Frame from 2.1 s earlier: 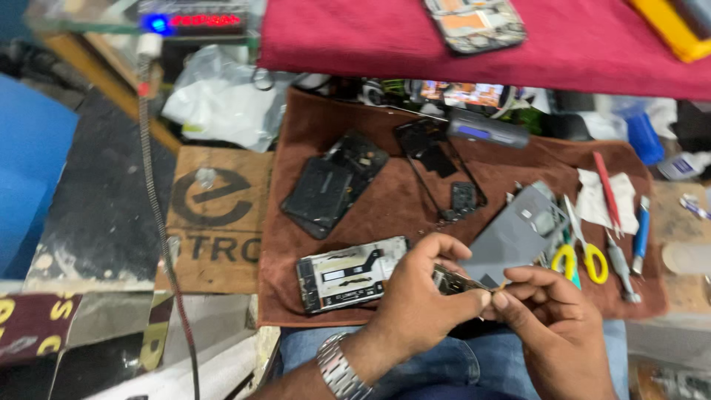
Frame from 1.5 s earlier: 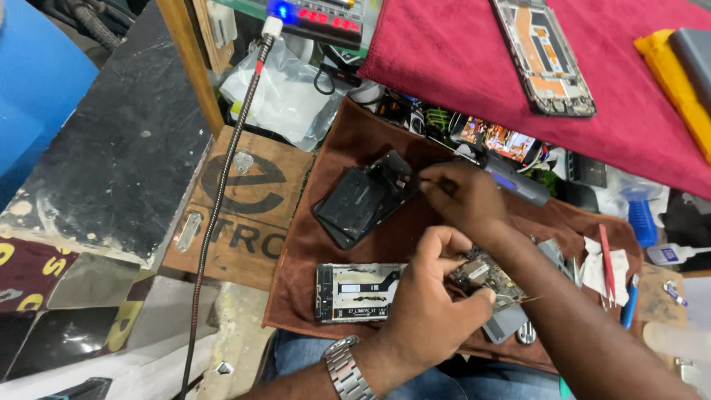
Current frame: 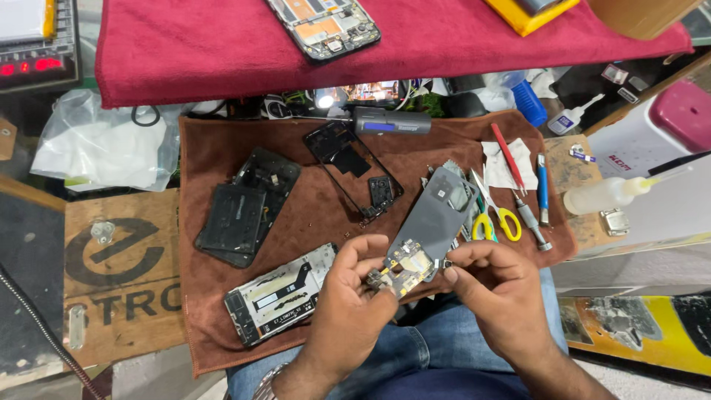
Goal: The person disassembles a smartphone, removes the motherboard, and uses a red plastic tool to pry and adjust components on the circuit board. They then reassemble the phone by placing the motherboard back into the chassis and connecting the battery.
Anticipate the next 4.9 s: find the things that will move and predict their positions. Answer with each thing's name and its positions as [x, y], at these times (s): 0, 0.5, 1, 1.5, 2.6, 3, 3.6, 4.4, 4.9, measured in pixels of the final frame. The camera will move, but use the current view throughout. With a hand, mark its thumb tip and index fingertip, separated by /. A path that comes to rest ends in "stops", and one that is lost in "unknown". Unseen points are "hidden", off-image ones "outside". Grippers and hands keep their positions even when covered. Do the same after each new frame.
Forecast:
phone motherboard: [402, 269] [404, 280] [405, 281] [405, 281] [410, 290] [417, 283] [404, 292] [396, 263] [393, 260]
small camera module: [447, 264] [418, 276] [416, 279] [416, 279] hidden hidden hidden hidden hidden
left hand: [397, 290]/[389, 241] [401, 287]/[413, 265] [406, 294]/[414, 271] [404, 296]/[413, 271] [408, 301]/[410, 292] [408, 297]/[414, 279] [398, 281]/[392, 272] [385, 261]/[388, 252] [380, 268]/[385, 254]
right hand: [451, 274]/[449, 259] [421, 296]/[424, 277] [420, 301]/[420, 280] [421, 301]/[420, 281] [419, 304]/[425, 268] [425, 295]/[434, 261] [413, 289]/[421, 262] [401, 269]/[404, 240] [409, 211]/[394, 199]

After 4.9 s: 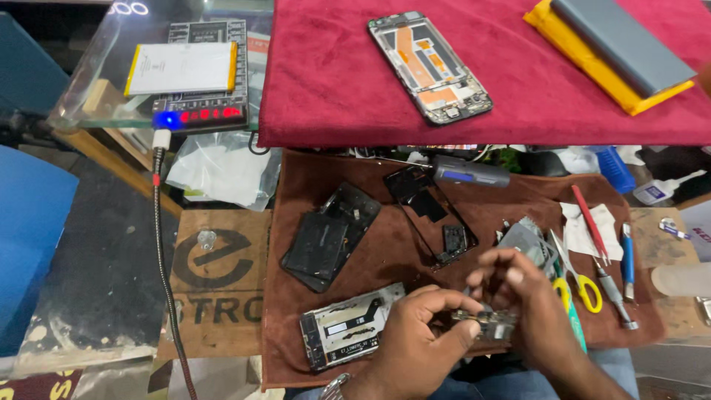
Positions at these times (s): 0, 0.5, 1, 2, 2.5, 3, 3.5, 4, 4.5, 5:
phone motherboard: [487, 324] [480, 335] [484, 331] [487, 313] [490, 317] [499, 328] [488, 336] [477, 345] [499, 373] [496, 334]
tiny black camera module: hidden [369, 219] [489, 255] [525, 339] [509, 338] [515, 342] hidden hidden hidden hidden
left hand: [474, 330]/[477, 316] [477, 337]/[477, 303] [475, 326]/[472, 294] [487, 356]/[494, 336] [495, 345]/[471, 288] [499, 352]/[500, 318] [499, 360]/[491, 328] [492, 362]/[494, 346] [504, 391]/[501, 350] [472, 324]/[478, 318]
right hand: [497, 275]/[481, 260] [375, 227]/[370, 215] [499, 258]/[496, 248] [537, 348]/[534, 334] [521, 350]/[520, 338] [513, 356]/[526, 316] [504, 361]/[518, 317] [500, 368]/[503, 330] [522, 372]/[506, 347] [510, 343]/[502, 338]

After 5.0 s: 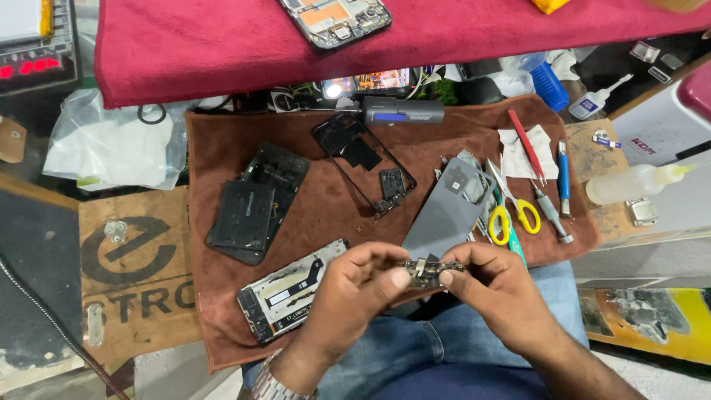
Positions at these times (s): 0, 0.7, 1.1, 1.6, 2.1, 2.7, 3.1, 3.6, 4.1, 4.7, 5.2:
phone motherboard: [429, 272] [417, 270] [437, 236] [448, 227] [451, 225] [455, 222] [439, 230] [402, 259] [402, 269] [395, 285] [371, 266]
silver and black phone chassis: [295, 291] [295, 291] [314, 281] [322, 269] [367, 301] [325, 261] [377, 301] [375, 304] [379, 312] [373, 321] [349, 313]
left hand: [397, 269]/[408, 260] [401, 275]/[398, 261] [324, 315]/[318, 237] [327, 300]/[308, 237] [383, 303]/[371, 252] [331, 251]/[324, 213] [383, 300]/[391, 255] [382, 305]/[392, 258] [391, 315]/[398, 264] [390, 280]/[393, 286] [358, 257]/[367, 266]
right hand: [446, 277]/[439, 273] [446, 275]/[438, 271] [470, 248]/[469, 233] [474, 248]/[481, 227] [483, 248]/[483, 229] [477, 248]/[483, 238] [470, 255]/[471, 238] [440, 275]/[437, 261] [436, 276]/[432, 264] [424, 284]/[422, 280] [422, 242]/[420, 236]

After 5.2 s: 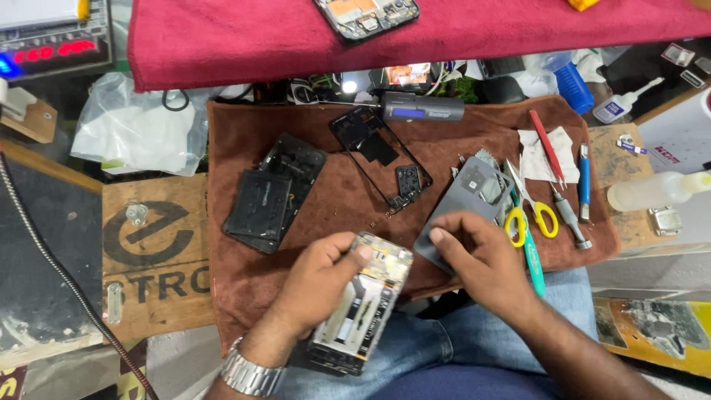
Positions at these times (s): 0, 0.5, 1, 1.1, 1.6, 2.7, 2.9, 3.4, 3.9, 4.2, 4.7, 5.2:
phone motherboard: [383, 259] [325, 238] [327, 232] [327, 232] hidden [327, 235] stops
silver and black phone chassis: [360, 304] [308, 284] [316, 276] [317, 276] [310, 280] stops
black plastic phone midframe: [381, 158] [381, 154] [389, 170] [383, 179] [365, 221] [321, 187] [339, 183] [393, 156] stops
gray phone back cover: [467, 203] [467, 203] [467, 203] [467, 203] [467, 203] [467, 203] [467, 203] [467, 203] [467, 203] [467, 203] [467, 203] [453, 209]
left hand: [370, 250]/[378, 259] [313, 228]/[307, 224] [322, 230]/[304, 206] [332, 226]/[303, 204] [311, 227]/[306, 172] [270, 207]/[250, 167] [307, 219]/[269, 165] [334, 223]/[290, 172] [287, 211]/[249, 179] [297, 221]/[253, 180] [296, 219]/[241, 173] [296, 221]/[248, 173]
right hand: [435, 239]/[433, 233] [390, 197]/[427, 155] [437, 211]/[445, 177] [434, 226]/[445, 181] [422, 272]/[426, 201] [417, 255]/[420, 251] [447, 209]/[442, 204] [452, 157]/[447, 158] [447, 167]/[449, 162] [411, 175]/[410, 167] [431, 191]/[428, 183] [413, 245]/[411, 228]

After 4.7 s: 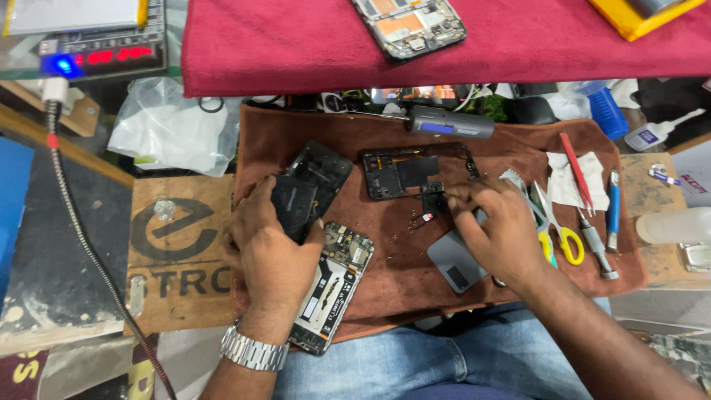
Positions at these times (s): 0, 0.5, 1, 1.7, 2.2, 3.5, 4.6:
phone motherboard: [348, 244] [348, 244] [348, 244] [357, 252] [411, 250] [500, 328] [503, 330]
silver and black phone chassis: [331, 289] [331, 289] [331, 289] [352, 270] [419, 306] [489, 369] [494, 367]
red tweezers: [577, 172] [577, 172] [577, 172] [577, 172] [582, 160] hidden [617, 339]
gray phone back cover: [472, 247] [486, 229] [478, 232] stops
left hand: [318, 227]/[269, 179] [318, 229]/[275, 179] [313, 231]/[278, 191] [358, 298]/[349, 232] [444, 303]/[395, 217] [449, 298]/[497, 307] [464, 306]/[505, 314]
right hand: [456, 208]/[452, 199] [435, 261]/[433, 244] [399, 302]/[395, 286] [516, 260]/[521, 247] [596, 195]/[605, 192] [542, 327]/[558, 299] [543, 326]/[542, 305]

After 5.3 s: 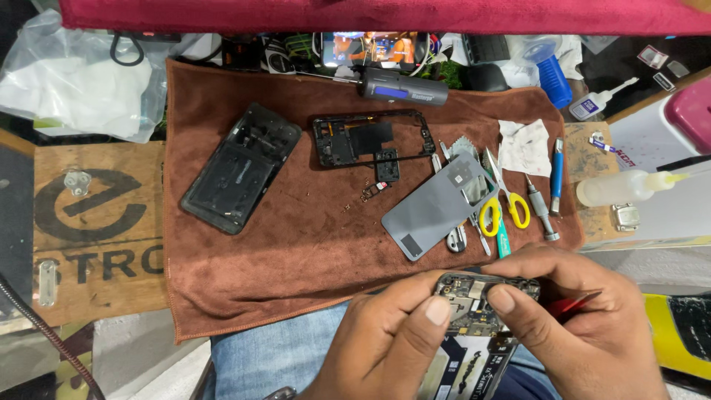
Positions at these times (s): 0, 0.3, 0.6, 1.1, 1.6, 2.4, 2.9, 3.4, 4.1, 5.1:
phone motherboard: [480, 306] [479, 301] [470, 295] [468, 298] [476, 307] [441, 281] [428, 269] [371, 227] [408, 267] [407, 272]
silver and black phone chassis: [472, 344] [471, 342] [463, 338] [463, 339] [471, 344] [438, 328] [428, 312] [387, 282] [416, 321] [414, 325]
red tweezers: [569, 303] [583, 305] [590, 329] [581, 322] [564, 303] [520, 310] [504, 293] [433, 284] [548, 256] [592, 260]
left hand: [440, 299]/[472, 298] [443, 292]/[464, 286] [435, 293]/[463, 269] [440, 297]/[468, 282] [458, 309]/[471, 305] [441, 294]/[450, 278] [427, 279]/[434, 266] [388, 233]/[377, 217] [432, 274]/[411, 241] [434, 281]/[414, 252]
right hand: [498, 298]/[495, 276] [513, 294]/[508, 260] [520, 299]/[531, 278] [509, 301]/[526, 279] [497, 302]/[494, 285] [473, 312]/[464, 290] [455, 286]/[450, 276] [437, 290]/[418, 258] [535, 276]/[527, 245] [509, 291]/[517, 270]

